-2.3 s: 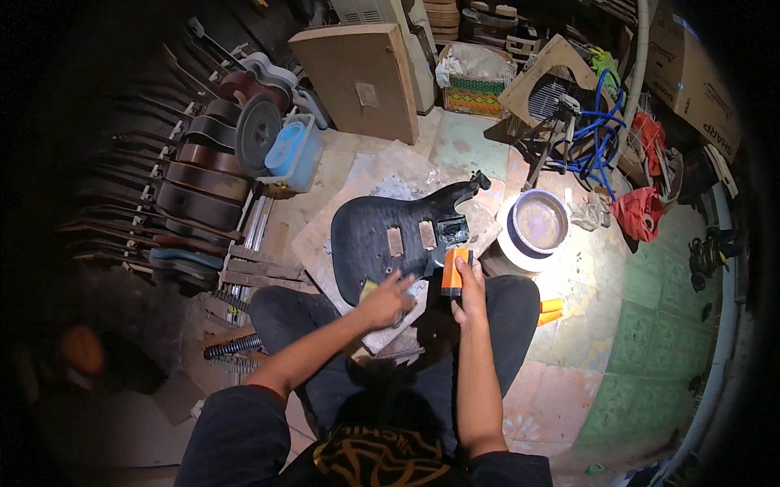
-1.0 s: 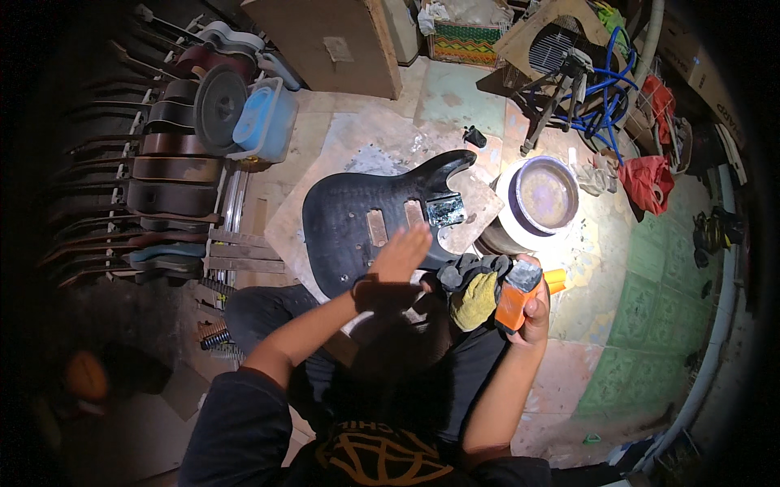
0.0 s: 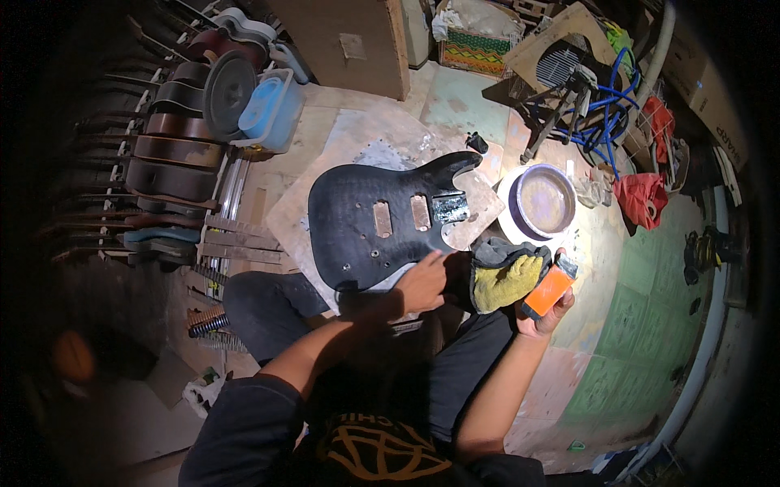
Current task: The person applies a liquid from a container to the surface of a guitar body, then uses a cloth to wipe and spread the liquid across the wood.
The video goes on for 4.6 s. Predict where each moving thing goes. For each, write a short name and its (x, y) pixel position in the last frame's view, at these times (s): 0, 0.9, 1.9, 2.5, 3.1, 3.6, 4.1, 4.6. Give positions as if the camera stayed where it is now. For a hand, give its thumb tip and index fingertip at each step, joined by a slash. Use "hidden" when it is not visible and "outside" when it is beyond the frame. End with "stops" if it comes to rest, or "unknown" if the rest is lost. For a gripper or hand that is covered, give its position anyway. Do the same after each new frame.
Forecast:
yellow and grey cloth: (505, 274) (502, 271) (494, 276) (491, 275) (489, 276) (504, 274) stops
left hand: (441, 299)/(440, 273) (362, 226)/(334, 204) (432, 301)/(429, 253) (427, 203)/(415, 174) (376, 193)/(356, 169) (340, 226)/(314, 211) (391, 260)/(361, 230) (410, 261)/(389, 224)
right hand: (572, 293)/(556, 249) (569, 281)/(550, 241) (562, 293)/(544, 246) (555, 296)/(539, 249) (552, 296)/(536, 248) (566, 283)/(550, 241) stops

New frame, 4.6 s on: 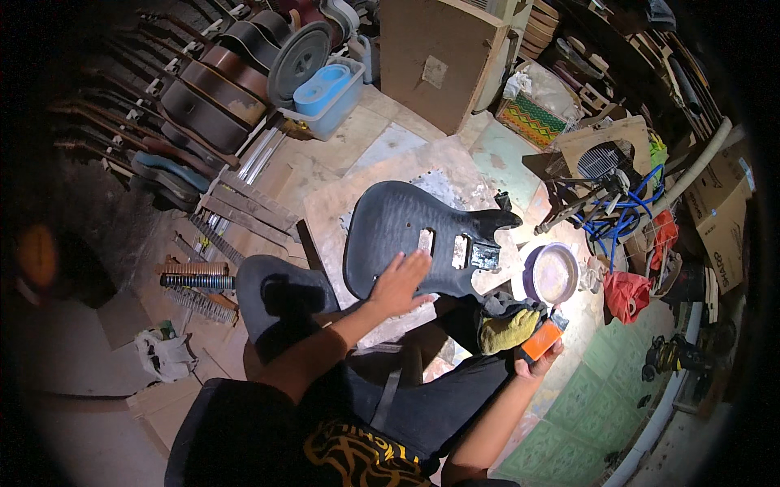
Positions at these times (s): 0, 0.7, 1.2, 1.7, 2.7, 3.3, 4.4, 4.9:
yellow and grey cloth: (508, 324) (504, 328) (501, 325) (502, 325) (528, 359) (522, 367) (519, 359) (520, 359)
orange sanding block with sandpaper: (541, 340) (538, 350) (534, 343) (537, 336) (555, 379) (546, 393) (546, 383) (548, 385)
left hand: (429, 289)/(421, 250) (475, 252)/(474, 221) (358, 214)/(342, 196) (428, 314)/(433, 282) (426, 268)/(423, 237) (437, 291)/(443, 259) (371, 246)/(344, 226) (428, 260)/(418, 225)
right hand: (560, 343)/(552, 307) (553, 355)/(545, 314) (552, 349)/(543, 307) (555, 342)/(547, 306) (570, 386)/(571, 347) (554, 404)/(561, 360) (559, 392)/(561, 350) (559, 395)/(561, 352)

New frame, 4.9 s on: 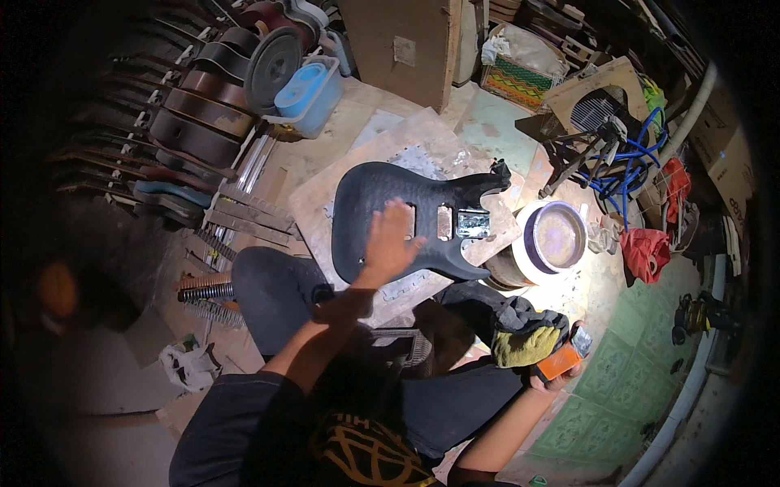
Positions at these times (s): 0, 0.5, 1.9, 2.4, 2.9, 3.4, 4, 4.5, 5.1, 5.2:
yellow and grey cloth: (528, 334) (525, 334) (513, 326) (512, 326) (501, 322) (502, 319) (517, 322) (514, 323) (513, 317) (513, 316)
orange sanding block with sandpaper: (562, 359) (561, 364) (552, 356) (551, 346) (543, 340) (545, 333) (554, 339) (552, 346) (550, 335) (551, 333)
left hand: (421, 239)/(405, 205) (444, 201)/(430, 175) (518, 244)/(505, 197) (422, 247)/(423, 246) (430, 269)/(416, 234) (369, 231)/(340, 213) (389, 201)/(358, 181) (480, 234)/(467, 195) (366, 218)/(342, 199) (386, 235)/(361, 210)
right hand: (574, 370)/(574, 321) (574, 377)/(574, 327) (563, 368)/(559, 313) (565, 355)/(558, 305) (561, 348)/(551, 294) (562, 345)/(555, 287) (572, 347)/(567, 292) (568, 356)/(565, 302) (567, 343)/(559, 291) (567, 341)/(560, 291)

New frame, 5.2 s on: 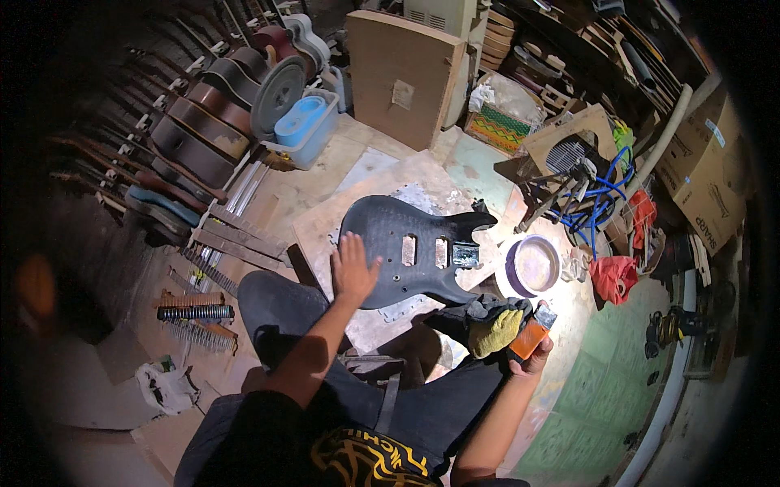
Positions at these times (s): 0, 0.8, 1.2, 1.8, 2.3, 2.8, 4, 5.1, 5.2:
dark guitar body: (402, 250) (402, 250) (402, 250) (402, 250) (399, 250) (401, 249) (401, 249) (396, 244) (386, 243)
yellow and grey cloth: (496, 325) (486, 328) (428, 345) (311, 222) stops
orange sanding block with sandpaper: (530, 337) (519, 322) (468, 325) (487, 319) (488, 287) (489, 283) (472, 291) (489, 280) (473, 286)
left hand: (378, 261)/(356, 237) (386, 279)/(359, 261) (439, 339)/(441, 312) (323, 233)/(306, 222) (343, 262)/(340, 266) (345, 283)/(338, 279) (341, 268)/(335, 263) (347, 249)/(324, 233) (350, 244)/(329, 225)
right hand: (545, 340)/(535, 303) (536, 323)/(519, 306) (487, 319)/(468, 305) (495, 310)/(482, 300) (495, 276)/(491, 273) (479, 278)/(491, 275) (464, 288)/(484, 286) (479, 277)/(493, 275) (475, 285)/(489, 286)

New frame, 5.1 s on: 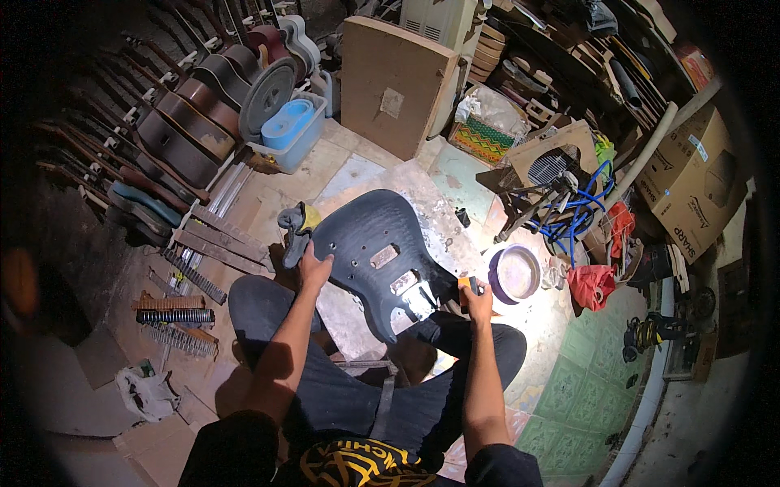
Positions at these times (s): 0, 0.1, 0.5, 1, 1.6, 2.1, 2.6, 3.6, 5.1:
orange sanding block with sandpaper: (470, 287) (455, 293) (420, 326) (419, 331) (407, 336) (404, 330) (407, 335) (406, 341) (522, 277)
left hand: (332, 256)/(308, 239) (335, 252)/(313, 231) (354, 264)/(336, 232) (410, 326)/(414, 309) (400, 321)/(397, 312) (405, 323)/(402, 312) (408, 330)/(404, 318) (400, 335)/(396, 318) (369, 230)/(354, 217)
right hand: (461, 285)/(475, 282) (457, 292)/(470, 293) (415, 317)/(429, 316) (429, 320)/(418, 312) (433, 327)/(430, 320) (442, 325)/(410, 314) (432, 332)/(408, 323) (428, 331)/(401, 324) (517, 279)/(528, 271)

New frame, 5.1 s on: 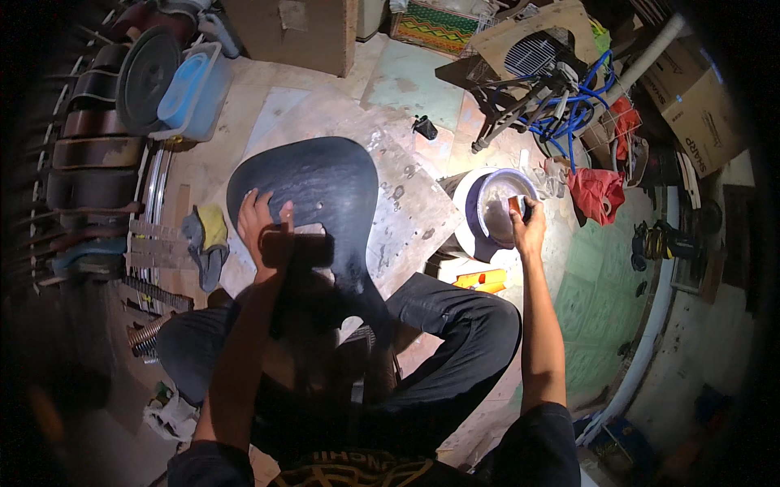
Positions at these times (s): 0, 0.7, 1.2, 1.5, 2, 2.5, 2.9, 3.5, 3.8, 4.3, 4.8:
dark guitar body: (310, 222) (297, 229) stops
orange sanding block with sandpaper: (518, 208) (366, 249) (388, 295) (369, 254) (373, 251) (387, 295) (383, 297) (357, 281) (354, 246) (352, 294) (350, 244)
left hand: (290, 205)/(267, 192) (312, 207)/(275, 191) (313, 205)/(275, 190) stops
right hand: (512, 211)/(526, 199) (367, 263)/(367, 242) (384, 299)/(390, 279) (368, 268)/(368, 246) (370, 263)/(371, 241) (378, 304)/(383, 290) (375, 306)/(380, 292) (354, 285)/(353, 265) (351, 261)/(357, 243) (351, 307)/(351, 295) (354, 260)/(353, 242)

